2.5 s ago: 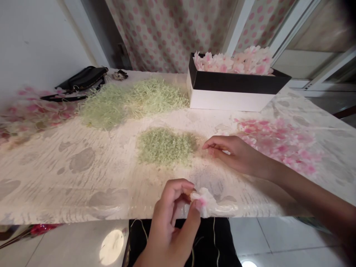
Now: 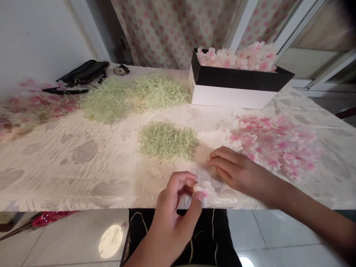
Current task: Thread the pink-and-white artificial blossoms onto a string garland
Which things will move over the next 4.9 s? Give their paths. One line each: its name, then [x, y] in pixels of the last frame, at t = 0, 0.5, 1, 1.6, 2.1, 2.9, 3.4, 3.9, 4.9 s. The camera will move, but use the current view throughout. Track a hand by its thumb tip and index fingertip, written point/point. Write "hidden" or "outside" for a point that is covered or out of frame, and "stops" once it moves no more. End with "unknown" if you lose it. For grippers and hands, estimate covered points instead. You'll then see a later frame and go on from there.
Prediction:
pink-and-white blossom: [204, 192] [204, 192] [204, 186] [212, 188] [215, 192] [228, 182] [230, 179] [230, 202] [233, 238]
thin green plastic stem: hidden hidden hidden hidden hidden hidden [160, 106] [174, 157] [210, 230]
left hand: [198, 191]/[197, 182] [198, 191]/[199, 182] [199, 184]/[194, 175] [207, 193]/[201, 177] [208, 200]/[209, 181] [170, 123]/[171, 130] [170, 106]/[167, 105] [185, 157]/[184, 158] [208, 224]/[201, 233]
right hand: [217, 166]/[209, 173] [220, 173]/[211, 181] [232, 181]/[223, 183] [216, 203]/[228, 214] [215, 199]/[228, 209] [233, 180]/[228, 184] [231, 179]/[229, 179] [228, 195]/[230, 202] [226, 229]/[232, 236]

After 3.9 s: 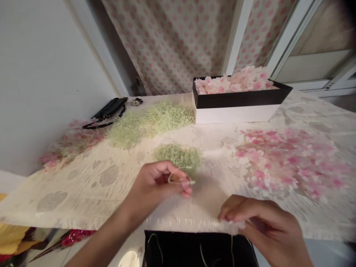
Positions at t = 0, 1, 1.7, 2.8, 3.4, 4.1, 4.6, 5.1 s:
pink-and-white blossom: [233, 225] [237, 262] [231, 236] [215, 256] hidden hidden hidden hidden
thin green plastic stem: [179, 180] [216, 253] [217, 243] [221, 229] [230, 236] [224, 239] [219, 241] [197, 249]
pink-and-white blossom: hidden hidden hidden [250, 192] [285, 219] [340, 229] [246, 220] [218, 228]
left hand: [189, 179]/[187, 181] [216, 247]/[205, 254] [205, 241]/[224, 238] [240, 211]/[234, 203] [234, 213]/[247, 214] [276, 190]/[279, 194] [253, 234]/[245, 236] [218, 228]/[211, 248]
right hand: [232, 216]/[231, 224] [232, 253]/[235, 260] [228, 238]/[236, 238] [248, 193]/[248, 176] [288, 221]/[289, 228] [334, 222]/[346, 232] [250, 220]/[255, 213] [225, 223]/[223, 211]

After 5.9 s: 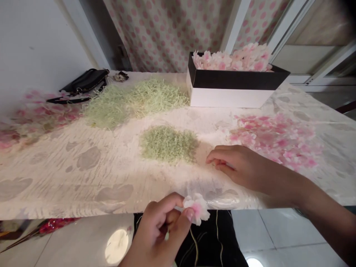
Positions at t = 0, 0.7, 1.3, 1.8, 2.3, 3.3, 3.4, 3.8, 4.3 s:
thin green plastic stem: [167, 235] [176, 233] [166, 233] [176, 243] [176, 243] [197, 220] [196, 223] [200, 233] [216, 219]
pink-and-white blossom: [196, 208] [204, 207] [196, 211] [207, 223] [206, 218] [215, 189] [215, 189] [221, 199] [238, 217]
left hand: [193, 206]/[180, 232] [199, 206]/[186, 229] [193, 207]/[181, 233] [203, 217]/[198, 240] [202, 214]/[196, 237] [209, 195]/[210, 212] [210, 198]/[212, 215] [213, 207]/[220, 219] [210, 218]/[220, 216]
right hand: [218, 161]/[215, 174] [219, 164]/[223, 172] [291, 206]/[281, 206] unknown

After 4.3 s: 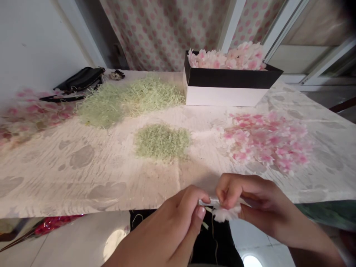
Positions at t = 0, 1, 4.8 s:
thin green plastic stem: [206, 215] [214, 241] [180, 184]
pink-and-white blossom: [226, 213] [224, 237] [188, 176]
left hand: [199, 214]/[210, 212] [202, 228]/[221, 244] [176, 189]/[181, 198]
right hand: [223, 206]/[232, 218] [218, 224]/[228, 241] [216, 175]/[219, 190]

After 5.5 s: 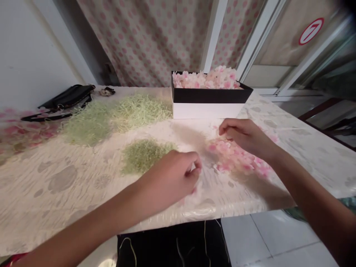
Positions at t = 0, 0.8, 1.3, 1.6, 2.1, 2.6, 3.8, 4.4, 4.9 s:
pink-and-white blossom: [186, 192] [188, 180] [171, 228] outside outside outside outside outside hidden
thin green plastic stem: hidden hidden [166, 242] [160, 251] [151, 265] outside outside outside hidden
pink-and-white blossom: [186, 181] [201, 167] [183, 209] [164, 252] outside outside outside outside hidden
pink-and-white blossom: hidden [230, 159] [206, 201] [180, 220] [185, 229] outside outside outside outside
left hand: [194, 170]/[198, 179] [204, 149]/[200, 162] [169, 201]/[187, 193] [165, 212]/[175, 196] [184, 230]/[170, 253] outside outside outside outside
right hand: [229, 131]/[221, 135] [227, 157]/[229, 157] [202, 207]/[205, 201] [181, 215]/[188, 212] [190, 220]/[187, 205] [196, 257]/[193, 236] [177, 173]/[178, 173] [185, 183]/[180, 180] unknown

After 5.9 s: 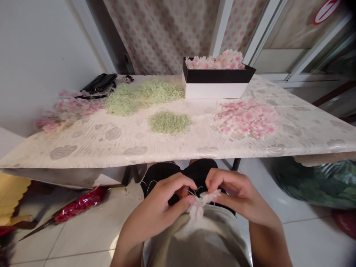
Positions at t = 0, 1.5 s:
pink-and-white blossom: [196, 215] [207, 210]
thin green plastic stem: [193, 194] [199, 190]
pink-and-white blossom: [197, 206] [207, 203]
pink-and-white blossom: [210, 197] [211, 183]
left hand: [194, 197]/[199, 193] [195, 183]/[208, 183]
right hand: [208, 195]/[212, 200] [212, 186]/[217, 187]

